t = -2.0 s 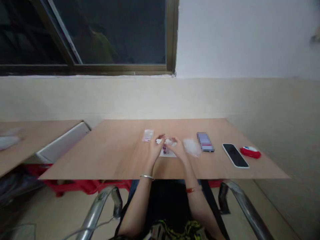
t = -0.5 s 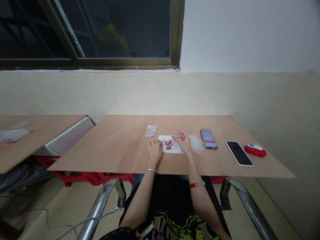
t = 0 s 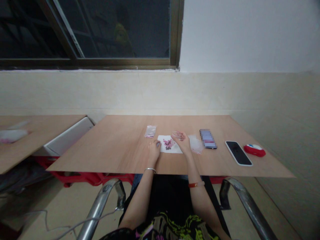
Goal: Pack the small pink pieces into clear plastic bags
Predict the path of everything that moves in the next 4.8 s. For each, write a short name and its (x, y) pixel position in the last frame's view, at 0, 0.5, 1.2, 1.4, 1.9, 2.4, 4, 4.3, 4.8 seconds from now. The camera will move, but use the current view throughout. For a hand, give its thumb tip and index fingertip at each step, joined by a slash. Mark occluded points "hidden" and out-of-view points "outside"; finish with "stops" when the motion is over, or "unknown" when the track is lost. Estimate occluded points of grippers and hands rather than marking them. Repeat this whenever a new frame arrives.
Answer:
small pink piece: (158, 143) (160, 136) (164, 135) hidden hidden hidden hidden hidden hidden
left hand: (160, 144)/(161, 142) (162, 136)/(162, 135) (164, 136)/(166, 134) (166, 144)/(168, 142) (165, 145)/(167, 144) (165, 144)/(166, 142) (167, 145)/(169, 146) stops

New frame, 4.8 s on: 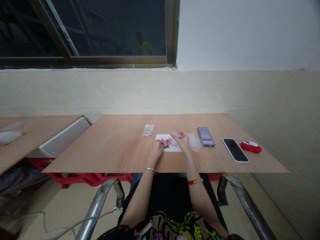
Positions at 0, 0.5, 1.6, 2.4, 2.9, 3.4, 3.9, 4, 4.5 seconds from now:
small pink piece: hidden (161, 143) (163, 132) (170, 135) hidden hidden hidden hidden hidden
left hand: (164, 145)/(165, 144) (163, 144)/(164, 144) (165, 132)/(165, 132) (170, 135)/(171, 133) (170, 136)/(171, 135) (170, 135)/(171, 134) (166, 145)/(166, 145) stops

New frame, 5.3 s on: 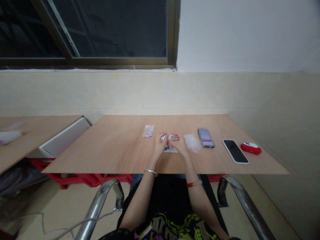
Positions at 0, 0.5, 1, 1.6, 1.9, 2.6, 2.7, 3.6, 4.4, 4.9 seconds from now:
small pink piece: hidden (160, 143) (161, 141) (169, 137) hidden hidden hidden hidden hidden hidden
left hand: (168, 135)/(169, 135) (160, 145)/(161, 142) (162, 142)/(163, 140) (170, 137)/(171, 137) (170, 138)/(172, 140) (167, 135)/(167, 137) (166, 135)/(167, 137) (172, 139)/(172, 139) (173, 137)/(173, 136) (168, 133)/(169, 135)
right hand: (168, 141)/(172, 135) (169, 140)/(173, 134) (169, 140)/(173, 134) (169, 140)/(172, 135) (169, 140)/(173, 137) (175, 135)/(174, 136) (175, 135)/(174, 136) (179, 133)/(178, 134) (178, 131)/(178, 132) (176, 133)/(174, 134)

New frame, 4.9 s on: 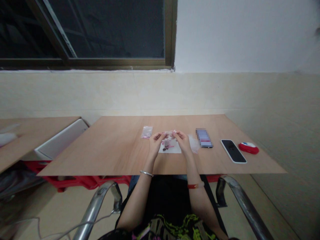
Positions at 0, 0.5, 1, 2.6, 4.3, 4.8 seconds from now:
small clear plastic bag: (170, 139) (169, 140) (168, 141) (147, 130) stops
small clear plastic bag: hidden hidden hidden hidden (188, 139) (174, 135)
left hand: (166, 134)/(167, 136) (167, 135)/(168, 136) (167, 135)/(168, 137) (147, 123)/(146, 127) (190, 149)/(191, 150) (170, 136)/(168, 133)
right hand: (174, 133)/(172, 135) (172, 135)/(170, 135) (169, 135)/(168, 136) (150, 123)/(151, 122) (195, 134)/(194, 131) (171, 137)/(172, 128)

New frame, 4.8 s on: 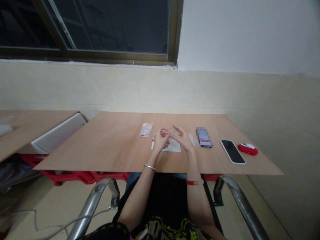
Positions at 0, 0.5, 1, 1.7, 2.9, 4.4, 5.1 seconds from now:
small clear plastic bag: (174, 133) (170, 137) (169, 137) (167, 138) (174, 131) stops
left hand: (170, 134)/(168, 132) (167, 135)/(166, 134) (163, 136)/(166, 134) (165, 140)/(167, 134) (157, 142)/(159, 140) (163, 142)/(164, 141) (162, 142)/(162, 142)
right hand: (171, 136)/(173, 126) (165, 143)/(167, 129) (164, 142)/(166, 129) (162, 144)/(164, 131) (170, 132)/(174, 128) (171, 134)/(174, 129) (170, 135)/(172, 130)

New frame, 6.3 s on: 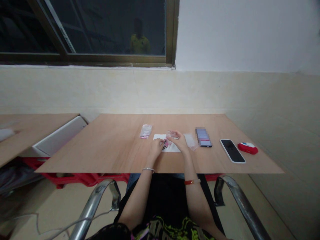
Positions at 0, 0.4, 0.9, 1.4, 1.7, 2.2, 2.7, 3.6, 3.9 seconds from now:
small pink piece: hidden hidden (160, 141) (160, 140) (163, 129) (163, 131) hidden hidden hidden
small pink piece: hidden hidden hidden hidden hidden hidden hidden (161, 138) (166, 131)
left hand: (163, 143)/(166, 143) (163, 143)/(164, 143) (161, 142)/(162, 141) (161, 140)/(162, 137) (163, 130)/(163, 126) (163, 133)/(164, 130) (164, 144)/(166, 144) (163, 138)/(163, 135) (165, 132)/(166, 128)

